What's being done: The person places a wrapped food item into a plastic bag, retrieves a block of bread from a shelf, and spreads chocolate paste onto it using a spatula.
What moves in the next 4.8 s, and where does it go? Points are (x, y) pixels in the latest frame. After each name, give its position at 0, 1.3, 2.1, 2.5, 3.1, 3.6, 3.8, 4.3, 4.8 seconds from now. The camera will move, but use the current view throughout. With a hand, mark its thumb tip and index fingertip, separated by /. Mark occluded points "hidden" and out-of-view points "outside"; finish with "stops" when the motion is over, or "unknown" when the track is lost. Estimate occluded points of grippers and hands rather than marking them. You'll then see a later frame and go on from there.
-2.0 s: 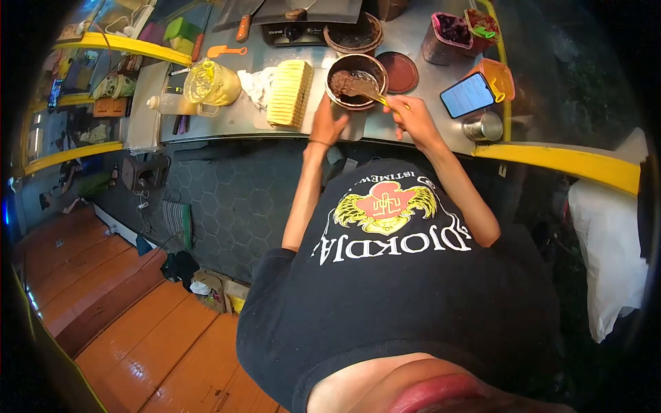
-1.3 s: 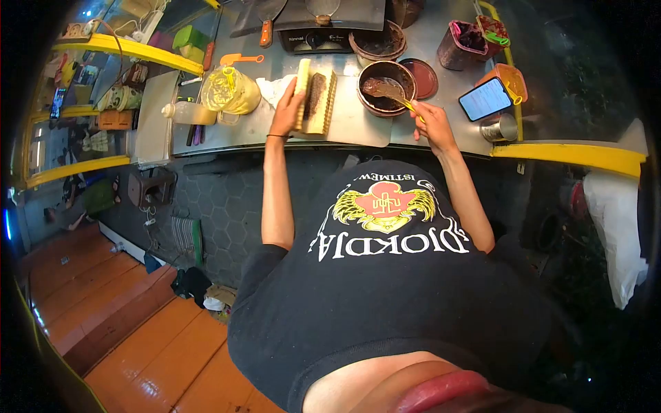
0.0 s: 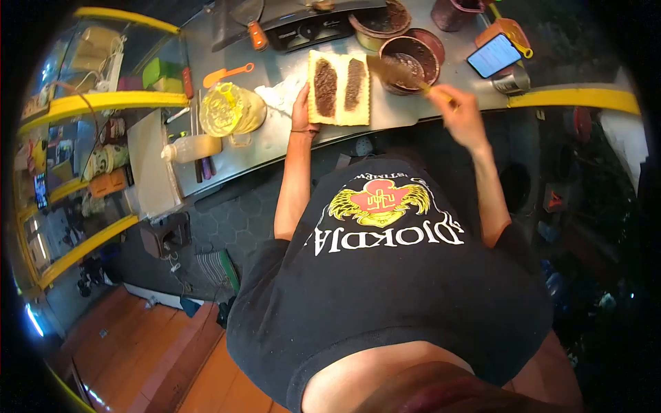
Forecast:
yellow-handled spatula: (401, 76) (411, 73) (422, 70) (352, 99) (360, 111) (350, 129) (356, 111) (363, 71) (356, 91)
left hand: (306, 82)/(323, 74) (305, 88)/(321, 81) (302, 88)/(319, 80) (300, 89)/(320, 81) (303, 88)/(320, 81) (304, 87)/(320, 80) (299, 84)/(317, 77) (336, 85)/(326, 61) (313, 75)/(314, 60)
right hand: (433, 93)/(429, 93) (416, 74)/(421, 87) (446, 87)/(441, 99) (378, 105)/(386, 110) (391, 124)/(388, 122) (374, 136)/(370, 133) (380, 122)/(372, 124) (379, 90)/(366, 89) (377, 107)/(369, 107)

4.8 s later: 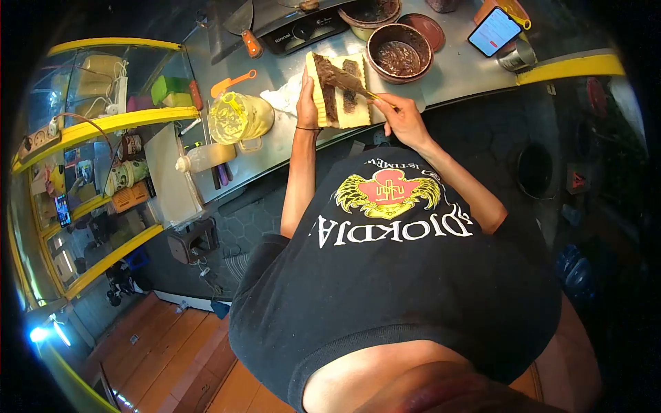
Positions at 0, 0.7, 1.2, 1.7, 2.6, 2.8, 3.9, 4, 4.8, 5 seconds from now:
yellow-handled spatula: (353, 86) (354, 69) (355, 92) (353, 99) (349, 120) (355, 124) (373, 83) (365, 81) (369, 120) (382, 119)
left hand: (311, 75)/(310, 60) (300, 87)/(312, 74) (299, 94)/(317, 82) (300, 95)/(317, 85) stops
right hand: (376, 99)/(369, 100) (375, 84)/(366, 85) (384, 104)/(381, 97) (385, 107)/(380, 100) (379, 126)/(375, 119) (382, 131)/(377, 123) (395, 93)/(395, 97) (395, 92)/(397, 91) (408, 128)/(405, 124) (418, 128)/(415, 122)

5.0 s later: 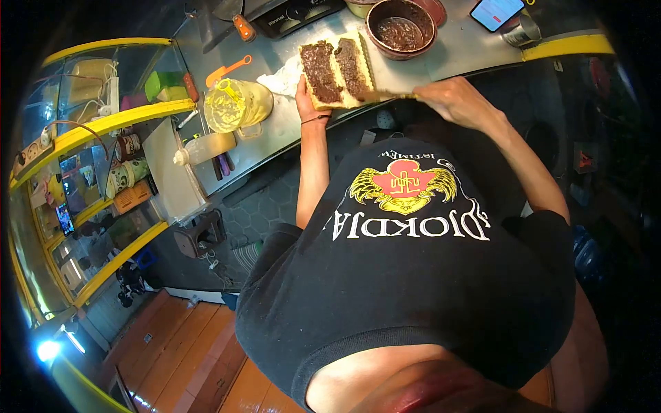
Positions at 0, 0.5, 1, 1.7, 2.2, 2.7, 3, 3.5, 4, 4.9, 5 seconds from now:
yellow-handled spatula: (387, 95) (392, 107) (397, 113) (391, 80) (378, 68) (368, 74) (375, 71) (441, 30) (451, 22) stops
left hand: (302, 73)/(318, 61) (302, 77)/(317, 61) (302, 80)/(317, 64) (295, 74)/(309, 62) (298, 68)/(313, 57) (301, 69)/(318, 57) (298, 75)/(315, 64) (309, 68)/(313, 55) (341, 66)/(330, 54) (334, 72)/(320, 57) (345, 67)/(324, 47)
right hand: (426, 103)/(422, 97) (422, 108)/(418, 99) (417, 117)/(417, 112) (413, 91)/(409, 93) (399, 79)/(396, 80) (390, 80)/(384, 83) (399, 78)/(392, 85) (470, 53)/(468, 44) (479, 53)/(473, 44) (378, 51)/(358, 34) (417, 7)/outside

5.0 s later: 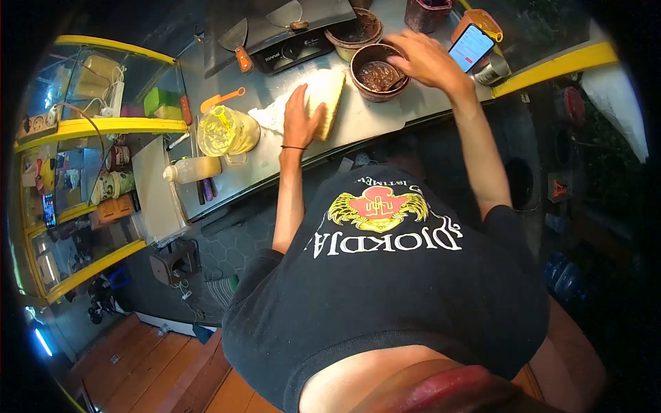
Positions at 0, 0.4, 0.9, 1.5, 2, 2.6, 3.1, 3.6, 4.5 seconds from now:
split block of bread: (323, 102) (326, 103) (324, 105) (324, 105) (324, 105) (312, 106) stops
yellow-handled spatula: (398, 82) (400, 82) (401, 77) (395, 77) (390, 73) (395, 74) (326, 110) (315, 93) (315, 133)
left hand: (328, 106)/(311, 86) (328, 104)/(315, 77) (286, 56)/(294, 60) (291, 49)/(305, 53) (298, 53)/(307, 56) (287, 105)/(298, 97) (275, 105)/(291, 94) (278, 107)/(292, 96) (276, 113)/(285, 98)
right hand: (393, 52)/(387, 35) (415, 77)/(417, 75) (415, 77)/(420, 89) (406, 74)/(409, 89) (418, 74)/(415, 89) (433, 91)/(427, 103) (358, 108)/(356, 123) (344, 101)/(342, 99) (346, 129)/(342, 129)

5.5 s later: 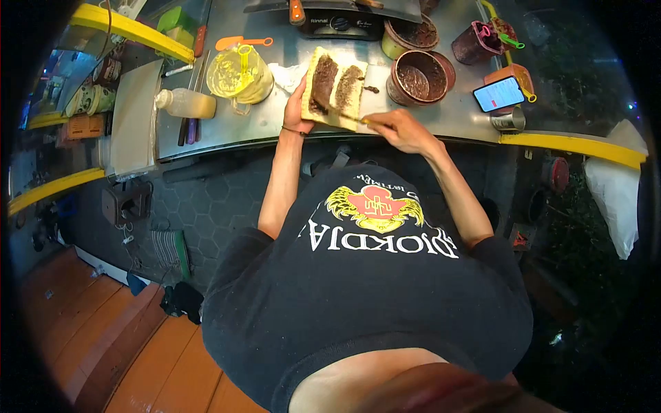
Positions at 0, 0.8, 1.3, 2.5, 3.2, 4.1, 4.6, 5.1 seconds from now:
yellow-handled spatula: (342, 115) (346, 104) (371, 76) (356, 77) (369, 69) (351, 106) (338, 108) (341, 129)
left hand: (304, 77)/(318, 65) (305, 79)/(318, 66) (309, 63)/(322, 52) (334, 67)/(325, 52) (313, 68)/(325, 52) (301, 83)/(316, 75) stops
right hand: (374, 125)/(367, 119) (376, 118)/(370, 112) (393, 97)/(381, 96) (373, 95)/(360, 94) (388, 91)/(372, 88) (382, 110)/(377, 122) (370, 127)/(366, 118) (372, 144)/(367, 135)

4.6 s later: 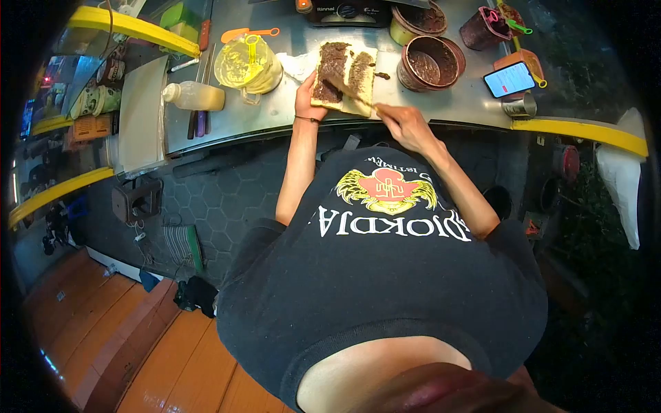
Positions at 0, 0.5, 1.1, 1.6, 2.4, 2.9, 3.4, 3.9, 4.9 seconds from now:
yellow-handled spatula: (350, 94) (354, 114) (358, 96) (352, 96) (366, 100) (372, 118) (383, 85) (388, 76) (370, 79)
right hand: (383, 112)/(379, 103) (386, 129)/(380, 120) (394, 104)/(389, 99) (386, 115)/(381, 107) (394, 124)/(390, 113) (403, 134)/(398, 123) (406, 106)/(402, 102) (404, 96)/(397, 95) (396, 99)/(382, 101)

